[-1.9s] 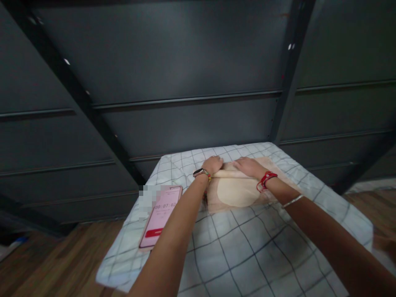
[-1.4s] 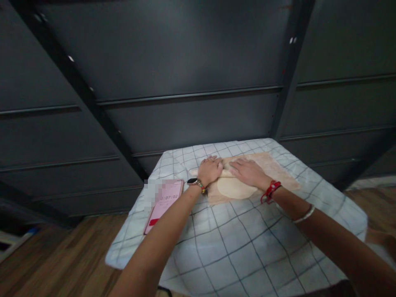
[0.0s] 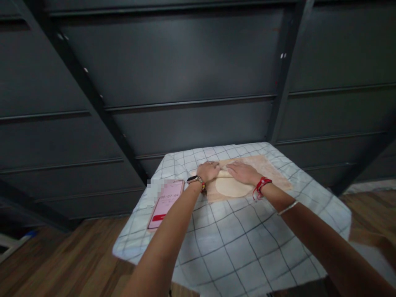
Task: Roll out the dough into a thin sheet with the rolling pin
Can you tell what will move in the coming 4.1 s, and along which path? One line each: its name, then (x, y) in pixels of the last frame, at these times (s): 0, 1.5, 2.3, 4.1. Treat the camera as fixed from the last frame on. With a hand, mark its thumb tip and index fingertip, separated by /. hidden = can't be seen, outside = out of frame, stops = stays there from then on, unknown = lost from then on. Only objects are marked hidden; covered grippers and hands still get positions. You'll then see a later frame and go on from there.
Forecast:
right hand: (228, 170)/(227, 171) (227, 169)/(230, 171) (228, 158)/(229, 158) (228, 167)/(227, 168)

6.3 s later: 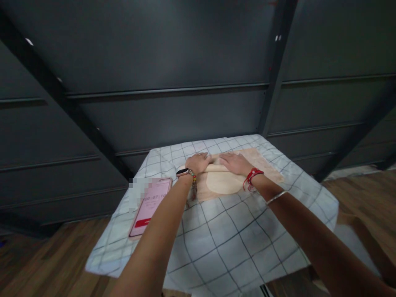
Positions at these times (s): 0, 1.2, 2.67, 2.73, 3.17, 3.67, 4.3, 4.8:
wooden rolling pin: (217, 168) (214, 181) (216, 171) (215, 172) (212, 184) (218, 174) (220, 169) (214, 177)
left hand: (209, 157)/(208, 158) (203, 176)/(201, 179) (207, 165)/(208, 165) (206, 167)/(207, 167) (202, 181)/(202, 175) (207, 165)/(206, 168) (211, 159)/(210, 159) (206, 171)/(206, 170)
right hand: (220, 160)/(219, 159) (223, 186)/(223, 177) unknown

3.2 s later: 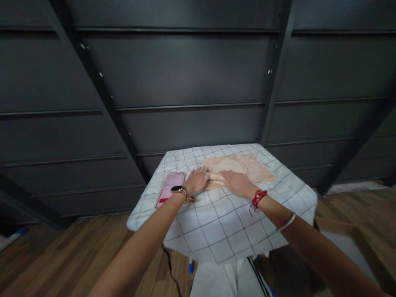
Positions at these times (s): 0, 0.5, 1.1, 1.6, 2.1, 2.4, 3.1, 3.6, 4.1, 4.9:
wooden rolling pin: (216, 177) (221, 171) (223, 168) (218, 172) (216, 175) (216, 178) (218, 178) (222, 168) (220, 169) (219, 164)
left hand: (208, 174)/(208, 171) (212, 163)/(211, 167) (216, 160)/(215, 160) (212, 168)/(211, 168) (210, 169)/(209, 169) (211, 171)/(210, 173) (213, 171)/(212, 171) (214, 152)/(213, 155) (215, 159)/(213, 162) (212, 158)/(211, 161)
right hand: (223, 180)/(220, 173) (224, 165)/(223, 165) (225, 161)/(224, 164) (221, 172)/(218, 169) (220, 174)/(218, 171) (219, 180)/(218, 175) (220, 180)/(219, 176) (224, 155)/(228, 158) (221, 164)/(224, 167) (220, 157)/(222, 160)

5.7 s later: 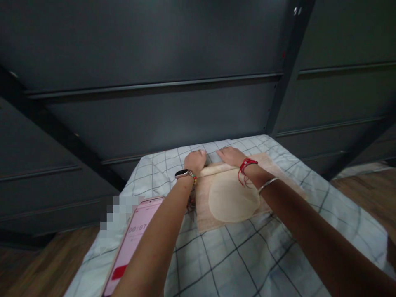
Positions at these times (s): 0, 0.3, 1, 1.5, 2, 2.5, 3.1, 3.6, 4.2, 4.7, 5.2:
wooden rolling pin: (216, 169) (216, 167) (221, 174) (228, 188) (227, 190) (223, 172) (224, 172) (228, 179) (228, 167) (225, 161) (227, 166)
left hand: (202, 153)/(202, 158) (201, 149)/(200, 155) (211, 167)/(209, 167) (218, 192)/(214, 188) (216, 186)/(214, 178) (209, 157)/(207, 159) (215, 162)/(213, 165) (226, 184)/(220, 172) (222, 156)/(217, 156) (219, 152)/(217, 156) (222, 164)/(219, 165)

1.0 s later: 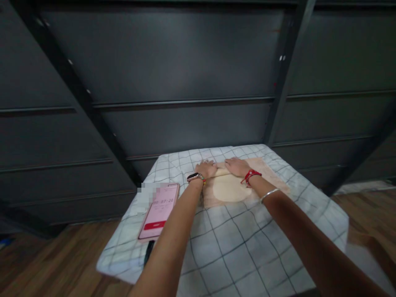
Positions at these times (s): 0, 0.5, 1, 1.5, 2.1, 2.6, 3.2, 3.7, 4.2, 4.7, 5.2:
wooden rolling pin: (223, 172) (228, 179) (226, 181) (224, 170) (225, 170) (228, 174) (229, 166) (227, 162) (228, 165) (231, 174) (228, 167)
left hand: (215, 165)/(213, 165) (220, 181)/(217, 180) (218, 177)/(217, 173) (214, 156)/(212, 160) (218, 161)/(216, 164) (226, 177)/(222, 169) (225, 157)/(220, 158) (222, 155)/(221, 158) (224, 162)/(222, 165) (223, 174)/(225, 172) (223, 161)/(220, 164)
right hand: (226, 164)/(226, 166) (232, 183)/(234, 178) (230, 182)/(232, 177) (227, 160)/(228, 161) (228, 164)/(228, 164) (233, 177)/(234, 175) (230, 158)/(228, 156) (229, 157)/(228, 158) unknown

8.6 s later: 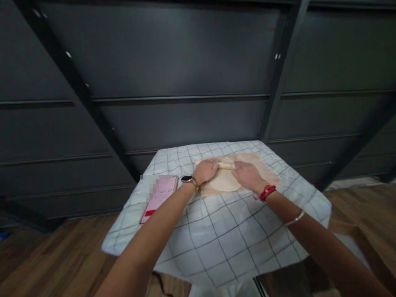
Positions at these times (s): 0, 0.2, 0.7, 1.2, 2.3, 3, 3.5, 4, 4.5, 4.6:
left hand: (218, 163)/(218, 164) (215, 162)/(218, 163) (222, 153)/(223, 153) (221, 153)/(220, 156) (216, 154)/(218, 152) (217, 154)/(218, 154) (218, 153)/(220, 154) (218, 153)/(219, 155) (215, 153)/(215, 154) (215, 154)/(215, 153)
right hand: (232, 170)/(235, 167) (232, 174)/(233, 171) (232, 161)/(233, 162) (227, 164)/(225, 161) (221, 169)/(219, 162) (221, 173)/(220, 164) (224, 171)/(225, 164) (225, 172)/(226, 164) (224, 172)/(225, 163) (222, 172)/(223, 163)

